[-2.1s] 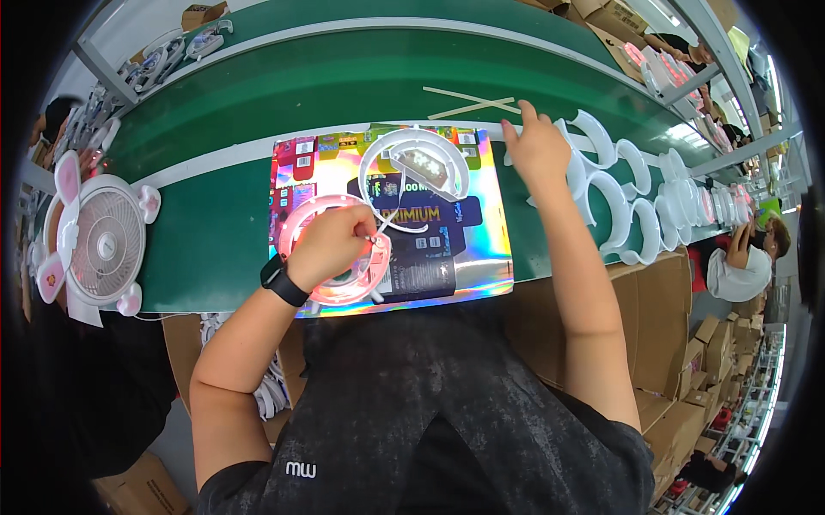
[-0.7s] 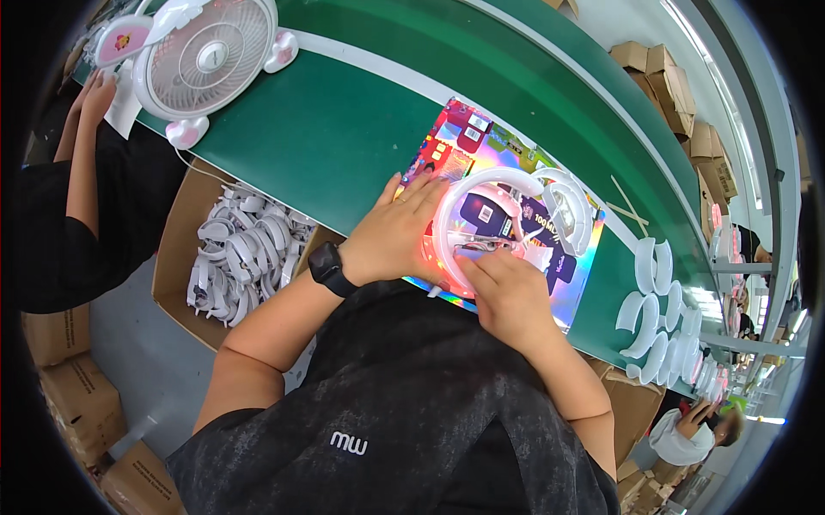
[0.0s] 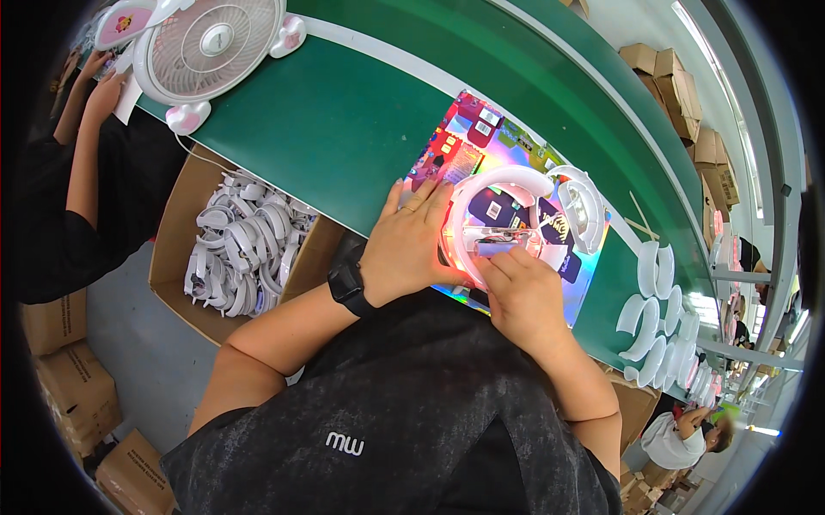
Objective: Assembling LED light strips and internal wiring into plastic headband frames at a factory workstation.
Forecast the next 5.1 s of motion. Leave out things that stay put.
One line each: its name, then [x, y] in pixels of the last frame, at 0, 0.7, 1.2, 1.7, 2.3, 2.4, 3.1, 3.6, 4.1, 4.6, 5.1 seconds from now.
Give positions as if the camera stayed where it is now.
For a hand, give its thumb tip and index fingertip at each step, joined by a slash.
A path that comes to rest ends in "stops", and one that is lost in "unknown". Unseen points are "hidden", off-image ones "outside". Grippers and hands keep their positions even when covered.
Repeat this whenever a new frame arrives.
pink LED ring frame wired to white half: [496, 237] [522, 269] [522, 281] [534, 273] [549, 279] [534, 274] [580, 207] [633, 156] [668, 192] stops
translucent C-shaped cover: [496, 224] [534, 281] [529, 284] [544, 281] [552, 291] [534, 281] [579, 211] [634, 157] [669, 194] stops
pink LED ring frame wired to white half: hidden outside outside outside outside outside outside outside [573, 28] [605, 130] [523, 223]
left hand: [469, 279]/[445, 186] [516, 210]/[522, 208] [497, 237]/[502, 220] [504, 228]/[512, 202] [513, 256]/[516, 212] [494, 242]/[488, 203] [513, 240]/[507, 187] [376, 37]/[363, 14] [463, 108]/[449, 87] [484, 206]/[476, 191] [483, 300]/[498, 272]
right hand: [493, 288]/[481, 265] [541, 278]/[554, 255] [534, 287]/[534, 276] [538, 268]/[573, 235] [520, 285]/[559, 255] [531, 293]/[563, 272] [614, 205]/[596, 200] [625, 172]/[653, 185] [545, 135]/[567, 102] [529, 107]/[543, 100] [598, 280]/[613, 270]

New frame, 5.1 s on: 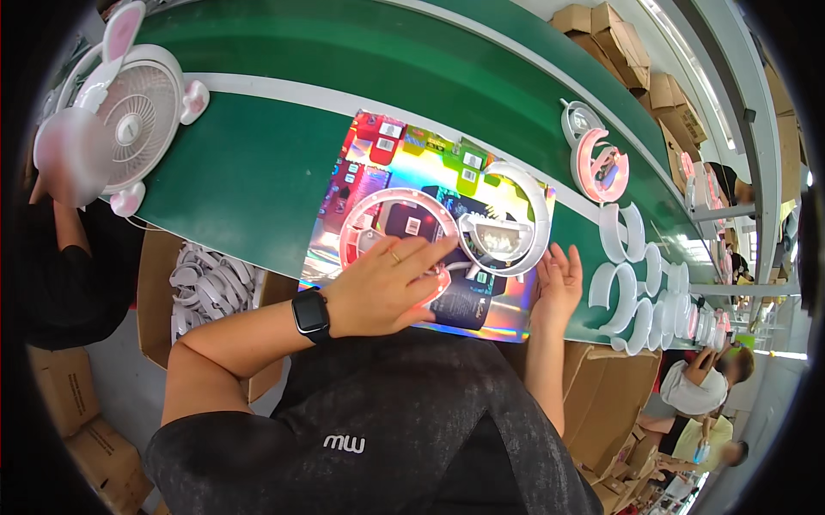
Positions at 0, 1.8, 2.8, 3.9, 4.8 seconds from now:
left hand: [423, 314]/[430, 283] [424, 266]/[436, 255] [422, 260]/[443, 250] [420, 274]/[425, 268] [418, 265]/[433, 257]
right hand: [555, 261]/[571, 245] [443, 274]/[446, 268] [441, 273]/[446, 268] [439, 274]/[444, 270] [438, 279]/[444, 273]

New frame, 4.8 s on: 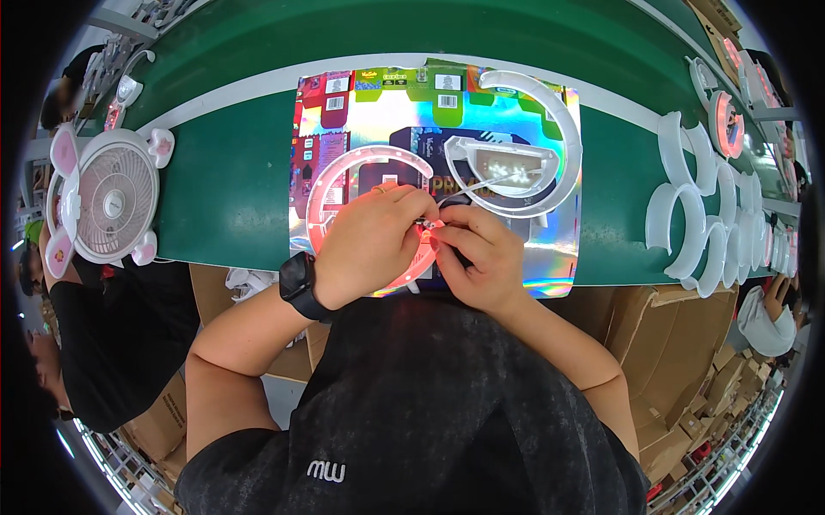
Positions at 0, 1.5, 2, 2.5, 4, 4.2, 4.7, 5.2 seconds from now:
pink LED ring frame wired to white half: [375, 216] [398, 177] [366, 229] [393, 182] [457, 261] [455, 247] [460, 251] [466, 178]
translucent C-shaped cover: [673, 148] [663, 73] [417, 97] [427, 153] [461, 269] [462, 250] [478, 247] [480, 160]
left hand: [411, 228]/[426, 215] [460, 172]/[451, 132] [361, 171]/[382, 96] [396, 238]/[346, 140] [435, 196]/[438, 199] [437, 180]/[437, 162] [469, 267]/[479, 197] [412, 182]/[398, 132]
right hand: [438, 240]/[441, 233] [681, 77]/[674, 79] [433, 225]/[408, 156] [421, 233]/[390, 212] [514, 245]/[514, 227] [511, 217]/[518, 185] [445, 330]/[419, 265] [450, 221]/[450, 145]

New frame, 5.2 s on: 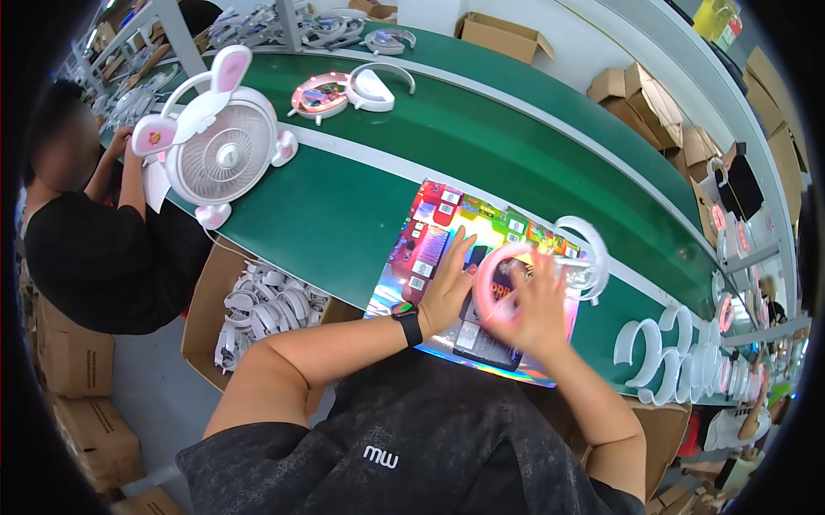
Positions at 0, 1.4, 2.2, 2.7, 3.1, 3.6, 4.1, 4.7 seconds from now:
pink LED ring frame wired to white half: [518, 286] [692, 277] stops
translucent C-shaped cover: [511, 286] [689, 278] stops
pink LED ring frame wired to white half: [324, 95] [439, 202] [498, 264] [497, 263] [497, 264] [501, 265] stops
left hand: [482, 279]/[481, 246] [462, 251]/[455, 236] [462, 316]/[460, 304] [463, 312]/[456, 303] [462, 313]/[455, 305] [456, 308]/[452, 301] [453, 305]/[449, 296] [450, 302]/[449, 293]
right hand: [489, 316]/[512, 264] [497, 223]/[507, 188] [564, 290]/[562, 285] [546, 286]/[550, 282] [545, 287]/[551, 281] [550, 292]/[564, 285] [544, 293]/[564, 285] [552, 292]/[575, 283]

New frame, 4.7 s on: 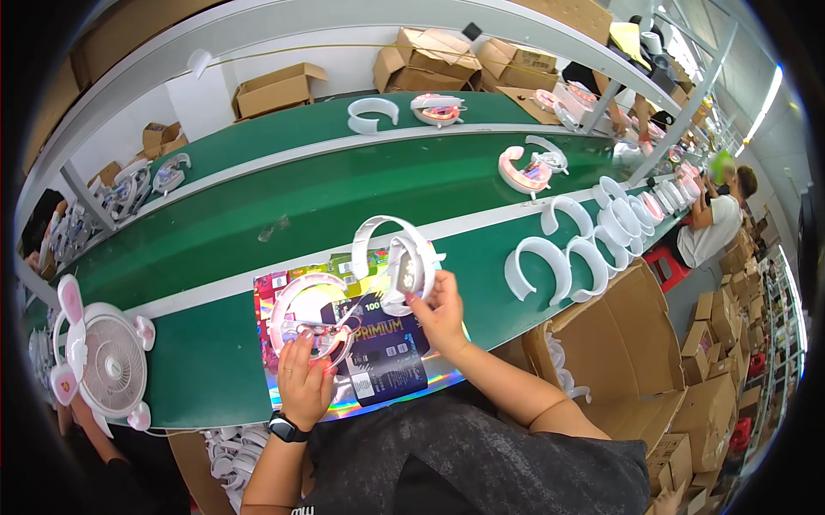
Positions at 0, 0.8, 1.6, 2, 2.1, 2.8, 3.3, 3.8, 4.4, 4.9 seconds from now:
pink LED ring frame wired to white half: [316, 322] [286, 340] [269, 353] [274, 362] [275, 363] [280, 361] [283, 358] [293, 341] [265, 382] [274, 377]
translucent C-shaped cover: [538, 269] [538, 269] [538, 269] [538, 269] [538, 269] [538, 269] [538, 269] [538, 271] [329, 342] [335, 343]
left hand: [330, 369]/[323, 363] [350, 375]/[339, 368] [363, 357]/[356, 358] [358, 357]/[342, 362] [360, 358]/[342, 363] [355, 349]/[357, 343] [362, 350]/[365, 343] [346, 327]/[346, 309] [353, 382]/[295, 328] [356, 390]/[306, 350]
right hand: [406, 296]/[423, 272] [410, 289]/[407, 285] [375, 360]/[379, 348] [374, 354]/[380, 344] [373, 353]/[378, 346] [373, 354]/[375, 348] [377, 362]/[375, 352] [509, 261]/[527, 253] [383, 375]/[356, 374] [395, 363]/[370, 367]

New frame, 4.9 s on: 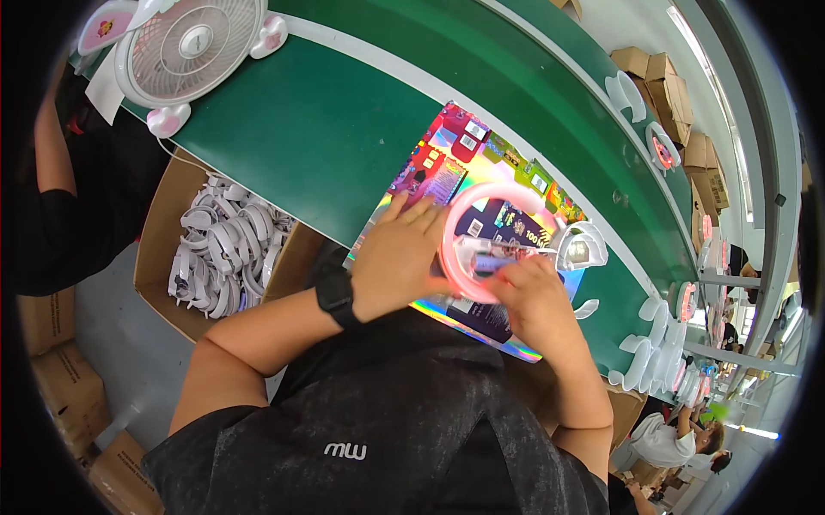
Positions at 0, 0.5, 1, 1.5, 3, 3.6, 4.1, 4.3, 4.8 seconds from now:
pink LED ring frame wired to white half: [496, 248] [475, 290] [472, 306] [485, 287] [670, 245] stops
translucent C-shaped cover: [492, 238] [489, 291] [492, 304] [507, 294] [672, 236] stops
translucent C-shaped cover: [624, 95] [624, 95] [624, 95] [624, 95] [558, 75] [549, 172] [569, 169] [559, 110] [595, 131]
pink LED ring frame wired to white half: [661, 148] [661, 148] [661, 148] [661, 148] [661, 148] [665, 150] [637, 126] [563, 163] [498, 233]
left hand: [454, 290]/[448, 212] [524, 237]/[523, 219] [496, 248]/[506, 233] [525, 264]/[545, 220] [502, 174]/[480, 135] [486, 176]/[492, 142] [491, 153]/[512, 136] [447, 82]/[489, 74] [458, 78]/[506, 57]
right hand: [511, 301]/[491, 285] [521, 297]/[536, 276] [531, 302]/[535, 292] [509, 298]/[553, 260] [555, 111]/[550, 107] [641, 146]/[650, 141] [613, 142]/[618, 135] [558, 224]/[558, 204] [589, 215]/[582, 192]

